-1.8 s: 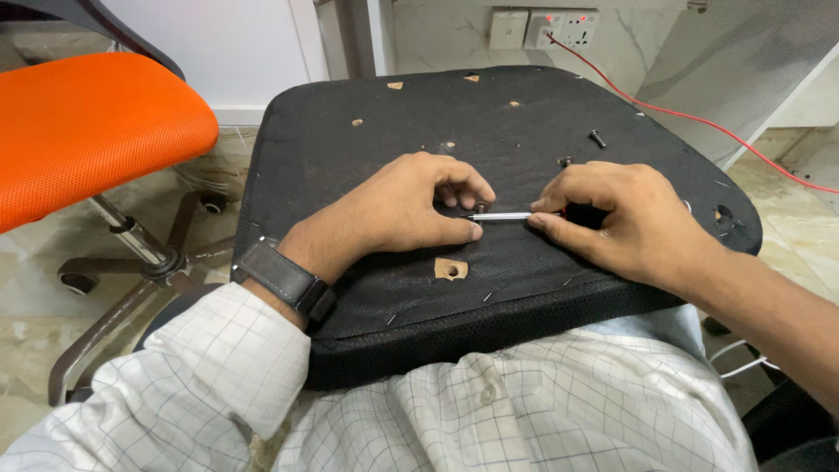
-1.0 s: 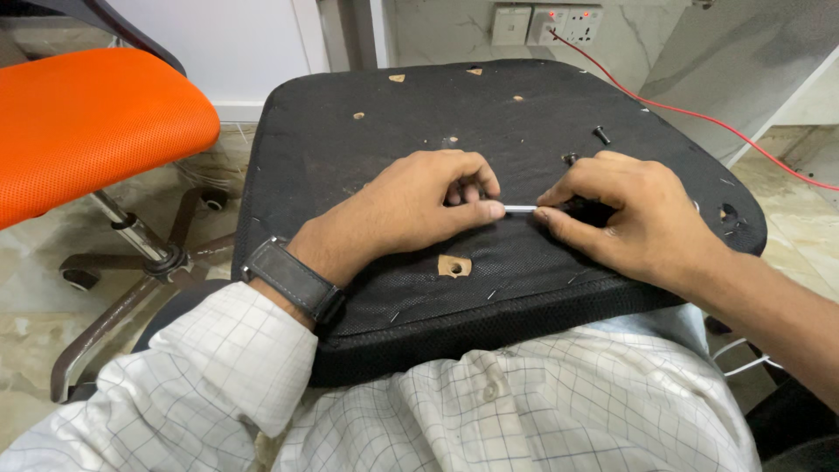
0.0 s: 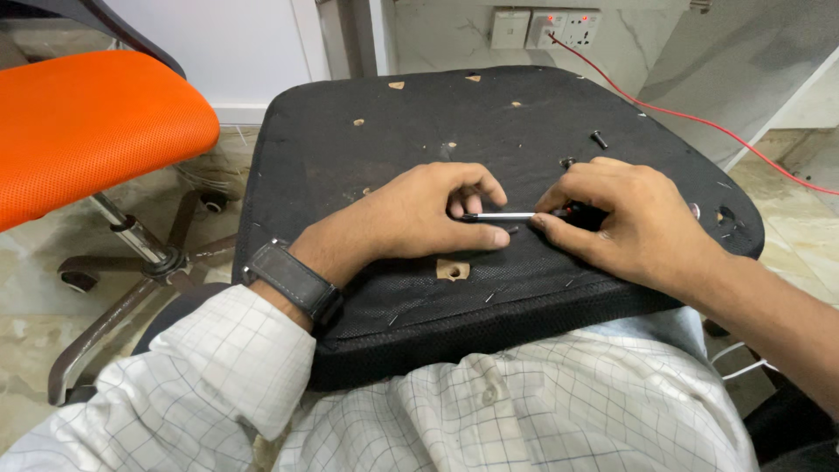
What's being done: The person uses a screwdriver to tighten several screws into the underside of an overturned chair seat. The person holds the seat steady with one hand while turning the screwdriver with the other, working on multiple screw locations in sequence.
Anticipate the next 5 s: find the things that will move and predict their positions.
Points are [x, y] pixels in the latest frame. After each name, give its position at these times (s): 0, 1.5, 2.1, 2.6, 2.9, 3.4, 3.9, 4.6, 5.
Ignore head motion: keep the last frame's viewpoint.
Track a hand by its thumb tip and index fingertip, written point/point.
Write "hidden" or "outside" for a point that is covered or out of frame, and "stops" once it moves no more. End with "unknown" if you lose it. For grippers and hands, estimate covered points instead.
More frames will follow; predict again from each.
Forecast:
black screw: [507, 229] hidden hidden [495, 219] [491, 217] stops
left hand: [503, 245]/[495, 212] [516, 245]/[521, 197] [522, 251]/[493, 225] [507, 249]/[504, 213] [504, 250]/[499, 214] [500, 246]/[497, 211] [500, 244]/[497, 212] [499, 242]/[499, 210] [499, 243]/[506, 217]

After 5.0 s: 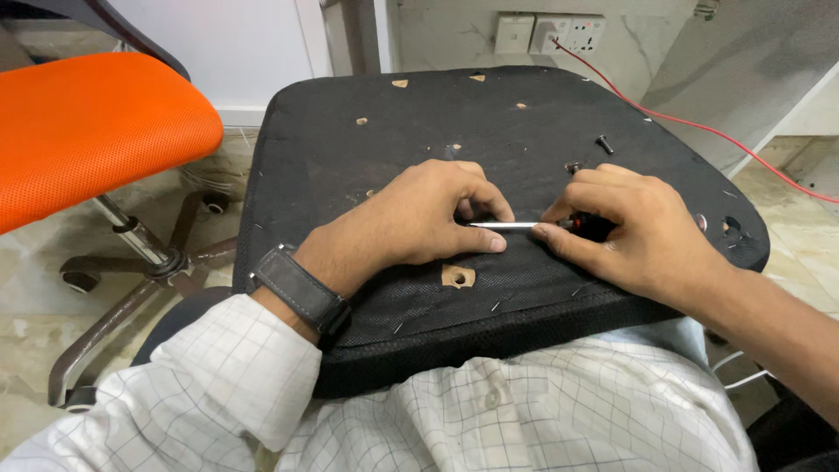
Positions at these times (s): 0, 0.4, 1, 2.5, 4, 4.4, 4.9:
right hand: [544, 238]/[559, 225] [543, 239]/[554, 228] [541, 236]/[554, 223] [541, 239]/[551, 229] [549, 229]/[538, 212] [553, 232]/[542, 216] [556, 231]/[544, 215]

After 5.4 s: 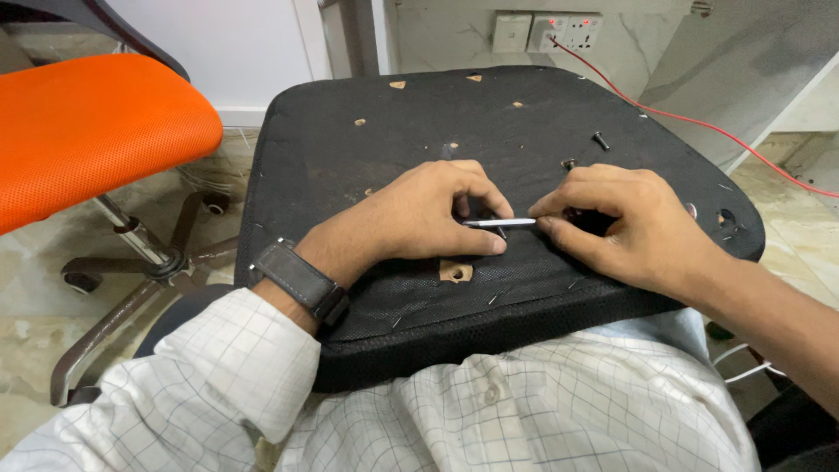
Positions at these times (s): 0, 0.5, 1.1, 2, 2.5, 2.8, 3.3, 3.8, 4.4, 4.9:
screwdriver with black and red handle: [568, 218] [565, 219] [545, 211] [621, 147] [572, 166] [540, 240] [544, 228] stops
black screw: [498, 229] [497, 217] [400, 200] [448, 239] [458, 238] [463, 240] [471, 243] [471, 238] [472, 232] [469, 226]
left hand: [499, 253]/[501, 228] [507, 240]/[505, 221] [404, 222]/[414, 192] [448, 272]/[451, 238] [453, 261]/[462, 237] [473, 269]/[483, 247] [472, 271]/[486, 242] [477, 264]/[486, 241] [466, 256]/[477, 231] [469, 250]/[483, 232]
right hand: [545, 230]/[539, 216] [541, 235]/[540, 219] [494, 215]/[516, 192] [598, 159]/[610, 148] [540, 170]/[563, 152] [518, 257]/[516, 214] [532, 243]/[516, 223] [531, 250]/[520, 233] [533, 247]/[532, 230] [537, 245]/[538, 228]

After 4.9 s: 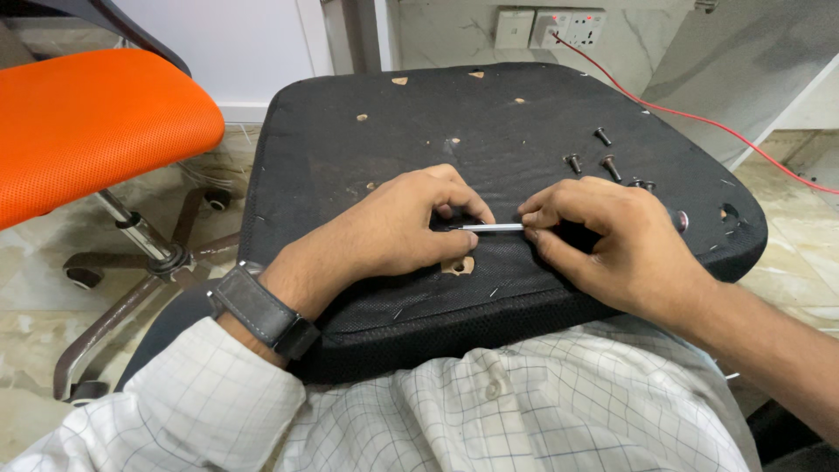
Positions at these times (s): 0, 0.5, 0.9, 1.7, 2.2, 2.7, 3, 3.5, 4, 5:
left hand: [472, 247]/[486, 229] [479, 244]/[488, 222] [480, 244]/[489, 222] [477, 243]/[484, 224] [476, 245]/[486, 223] [483, 254]/[483, 227] [479, 246]/[491, 223] [468, 254]/[482, 226] [473, 253]/[486, 227] [490, 245]/[481, 218]
right hand: [540, 243]/[542, 226] [542, 244]/[541, 229] [550, 237]/[558, 221] [540, 241]/[528, 223] [540, 240]/[529, 224] [541, 240]/[526, 223] [542, 232]/[534, 213] [541, 235]/[534, 218] [538, 237]/[532, 221] [542, 233]/[539, 213]

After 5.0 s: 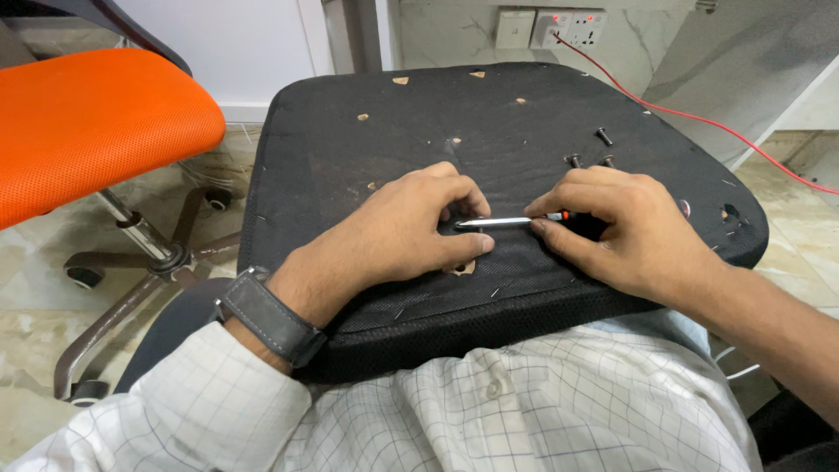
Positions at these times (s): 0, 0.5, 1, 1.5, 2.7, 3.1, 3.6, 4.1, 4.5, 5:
left hand: [490, 245]/[480, 218] [481, 243]/[477, 223] stops

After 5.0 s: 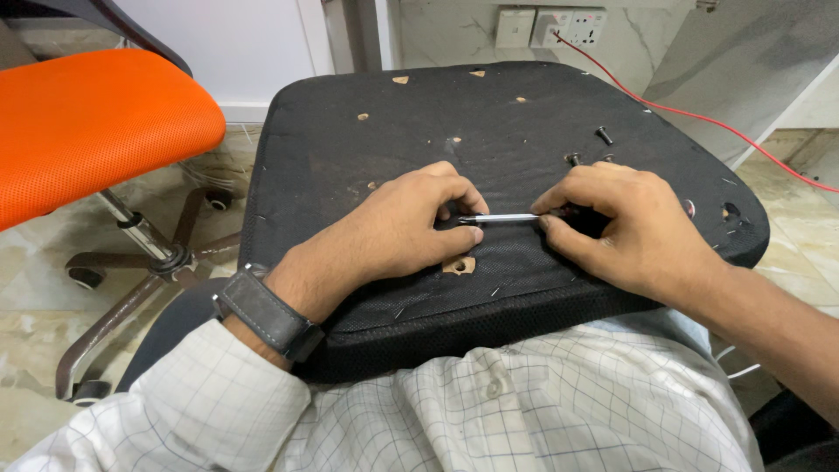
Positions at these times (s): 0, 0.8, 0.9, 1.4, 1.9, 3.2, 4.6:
screwdriver with black and red handle: [566, 212] [565, 213] [565, 213] [566, 219] [566, 216] [682, 147] [583, 298]
black screw: [476, 223] [476, 224] [477, 225] [481, 221] [480, 217] hidden [458, 284]
left hand: [479, 240]/[477, 219] [480, 240]/[478, 219] [479, 241]/[477, 220] [478, 243]/[476, 220] [479, 241]/[477, 217] [493, 245]/[478, 239] [460, 300]/[458, 289]
right hand: [549, 228]/[543, 208] [547, 230]/[541, 211] [550, 230]/[544, 211] [548, 235]/[546, 216] [546, 227]/[545, 212] [628, 152]/[632, 154] [531, 302]/[531, 291]

